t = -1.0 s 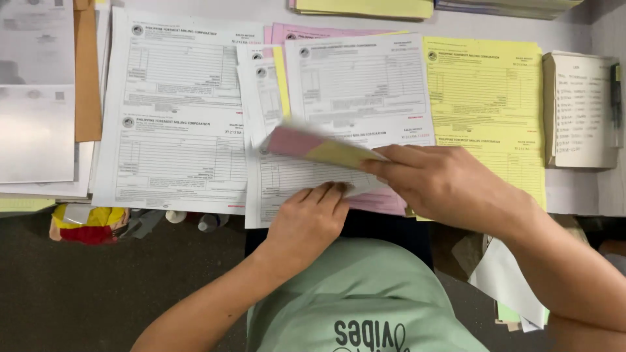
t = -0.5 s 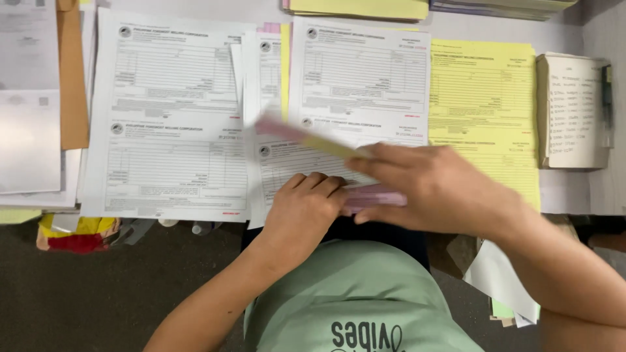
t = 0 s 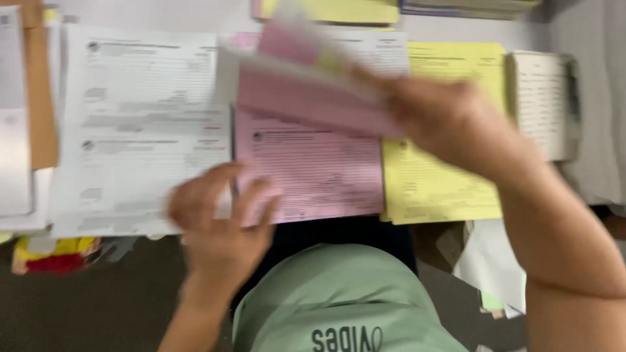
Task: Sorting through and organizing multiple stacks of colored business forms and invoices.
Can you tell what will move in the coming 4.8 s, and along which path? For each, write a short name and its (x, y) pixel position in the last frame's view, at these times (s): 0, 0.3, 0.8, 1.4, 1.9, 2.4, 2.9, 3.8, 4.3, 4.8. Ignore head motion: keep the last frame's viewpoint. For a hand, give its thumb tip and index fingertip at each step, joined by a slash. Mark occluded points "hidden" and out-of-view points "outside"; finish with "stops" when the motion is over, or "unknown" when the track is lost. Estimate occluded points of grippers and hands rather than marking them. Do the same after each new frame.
bundle of white, pink and yellow forms: (318, 78) (478, 127) (456, 130) (442, 131) (453, 128) (424, 114) (372, 87) (453, 147) (447, 137) (534, 90)
white invoice sheet: (147, 132) (185, 134) (127, 143) (136, 117) (265, 143) (278, 139) hidden hidden hidden hidden
white invoice sheet: hidden hidden hidden (119, 137) (119, 137) (119, 137) (119, 137) (79, 117) (277, 129) (298, 140)
left hand: (277, 195)/(260, 181) (176, 234)/(176, 218) (123, 234)/(118, 231) (194, 209)/(221, 176) (291, 233)/(289, 227) (292, 223)/(294, 216) (251, 230)/(242, 225) (82, 217)/(35, 206) (303, 232)/(296, 221) (304, 234)/(304, 224)
right hand: (400, 99)/(400, 93) (529, 216)/(518, 210) (479, 222)/(434, 219) (457, 228)/(461, 220) (481, 197)/(483, 192) unknown

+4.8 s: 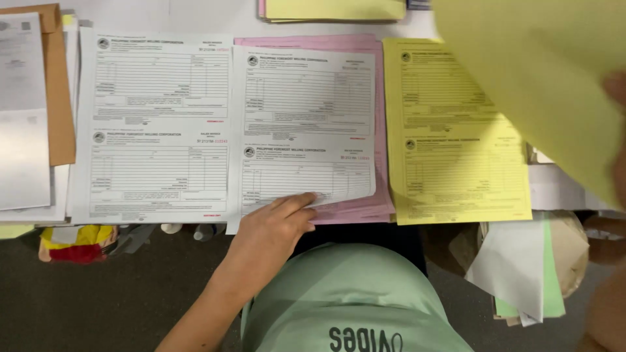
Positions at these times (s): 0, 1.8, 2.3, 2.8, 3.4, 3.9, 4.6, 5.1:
bundle of white, pink and yellow forms: (548, 78) hidden hidden (561, 58) (341, 69) (472, 152) (458, 131) hidden
white invoice sheet: (156, 127) (132, 128) (132, 112) (289, 140) hidden hidden hidden hidden
white invoice sheet: hidden hidden (137, 155) (137, 155) (137, 155) (204, 133) (138, 139) (130, 126)
left hand: (309, 228)/(309, 218) (134, 219)/(133, 206) (106, 192)/(81, 185) (326, 226)/(328, 212) (304, 203)/(295, 189) (183, 229)/(184, 220) (144, 225)/(133, 219) (194, 181)/(199, 152)

